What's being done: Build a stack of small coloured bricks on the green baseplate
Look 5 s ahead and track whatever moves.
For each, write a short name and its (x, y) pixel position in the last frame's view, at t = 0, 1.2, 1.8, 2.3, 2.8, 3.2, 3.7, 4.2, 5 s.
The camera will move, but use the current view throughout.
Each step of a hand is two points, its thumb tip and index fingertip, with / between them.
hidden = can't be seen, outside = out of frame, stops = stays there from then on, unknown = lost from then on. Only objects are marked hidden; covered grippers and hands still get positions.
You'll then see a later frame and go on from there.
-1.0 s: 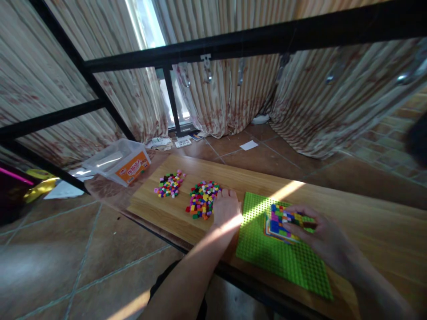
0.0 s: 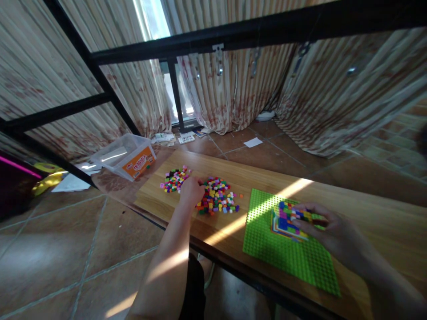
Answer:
dark green brick: hidden (273, 196) (276, 202) (275, 203) (275, 204) (278, 206) (280, 209) stops
left hand: (203, 187)/(204, 186) (285, 202)/(279, 195) (283, 207)/(282, 204) (282, 208)/(280, 205) (284, 209)/(280, 203) (286, 212)/(281, 206) (284, 211)/(280, 213) (284, 211)/(281, 213) (288, 211)/(281, 213)

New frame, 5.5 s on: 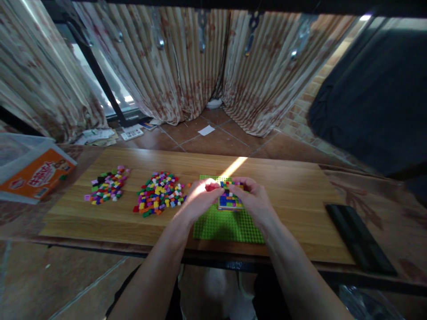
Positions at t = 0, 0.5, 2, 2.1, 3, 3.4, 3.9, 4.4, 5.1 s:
left hand: (225, 189)/(220, 194) (164, 172)/(166, 174) (151, 188)/(153, 187) (149, 187)/(153, 187) (220, 189)/(218, 185) (226, 191)/(222, 187) (224, 190)/(222, 190) (215, 190)/(216, 192) (217, 191)/(219, 195)
right hand: (230, 185)/(231, 182) (240, 180)/(241, 179) (238, 183)/(238, 181) (238, 183)/(238, 181) (225, 190)/(221, 184) (227, 189)/(225, 190) (228, 188)/(226, 190) (225, 189)/(223, 190) (223, 189)/(222, 191)

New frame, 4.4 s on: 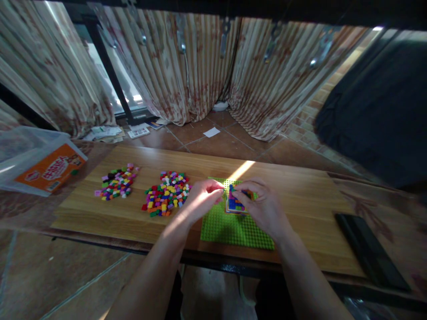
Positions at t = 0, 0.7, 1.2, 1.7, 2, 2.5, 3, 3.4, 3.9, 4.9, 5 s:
right hand: (235, 192)/(233, 193) (232, 192)/(231, 193) (235, 189)/(235, 187) (234, 188)/(233, 187) (234, 187)/(232, 187) (247, 181)/(244, 182) stops

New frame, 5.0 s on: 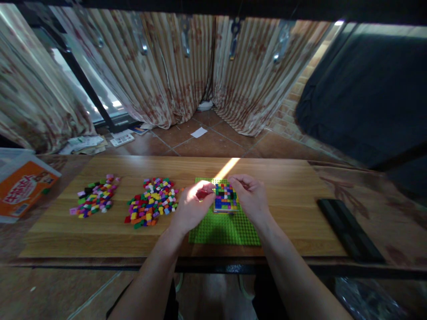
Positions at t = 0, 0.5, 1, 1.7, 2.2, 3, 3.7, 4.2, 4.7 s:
small orange brick: (182, 191) (182, 191) (182, 191) (182, 194) (193, 183) (225, 194) stops
left hand: (215, 195)/(215, 191) (219, 190)/(214, 194) (219, 191)/(213, 194) (180, 193)/(183, 192) (193, 186)/(196, 185) (223, 197)/(227, 196) (224, 199)/(229, 202) (224, 197)/(230, 196) (223, 198)/(228, 198)
right hand: (231, 179)/(226, 182) (230, 180)/(226, 183) (227, 183)/(223, 185) (226, 183)/(224, 184) (231, 179)/(227, 182) (239, 175)/(233, 178) stops

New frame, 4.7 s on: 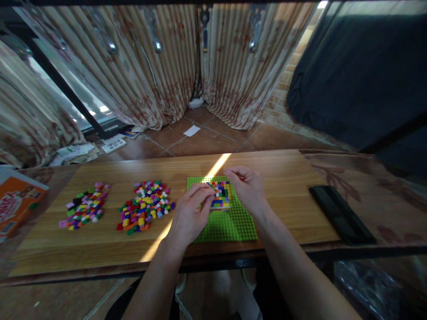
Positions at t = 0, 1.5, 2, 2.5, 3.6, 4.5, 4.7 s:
small purple brick: (172, 205) (172, 205) (172, 205) (172, 205) (174, 209) (188, 192) (198, 193)
left hand: (213, 196)/(217, 196) (210, 198)/(214, 185) (210, 198)/(215, 185) (208, 196)/(212, 184) (171, 209)/(175, 207) (188, 196)/(189, 194) (198, 198)/(198, 194)
right hand: (226, 172)/(222, 174) (214, 194)/(211, 176) (214, 194)/(210, 180) (213, 194)/(210, 182) (222, 177)/(223, 176) stops

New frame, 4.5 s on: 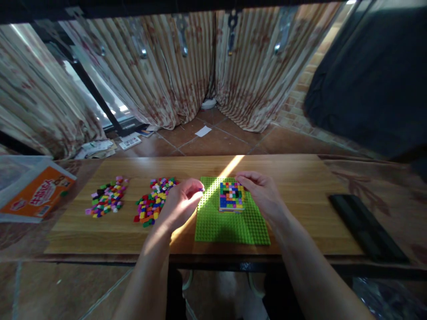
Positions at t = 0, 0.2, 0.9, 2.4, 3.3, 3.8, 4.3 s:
small purple brick: (203, 190) (213, 192) (226, 193) (225, 194) (224, 193) hidden hidden
left hand: (202, 194)/(203, 192) (212, 196)/(212, 193) (223, 195)/(227, 196) (224, 196)/(225, 193) (224, 197)/(224, 193) (193, 190)/(197, 189) unknown
right hand: (237, 177)/(235, 178) (237, 177)/(235, 177) (237, 177)/(235, 177) (227, 192)/(224, 181) (225, 193)/(224, 182) (232, 182)/(230, 181) (232, 182)/(230, 181)

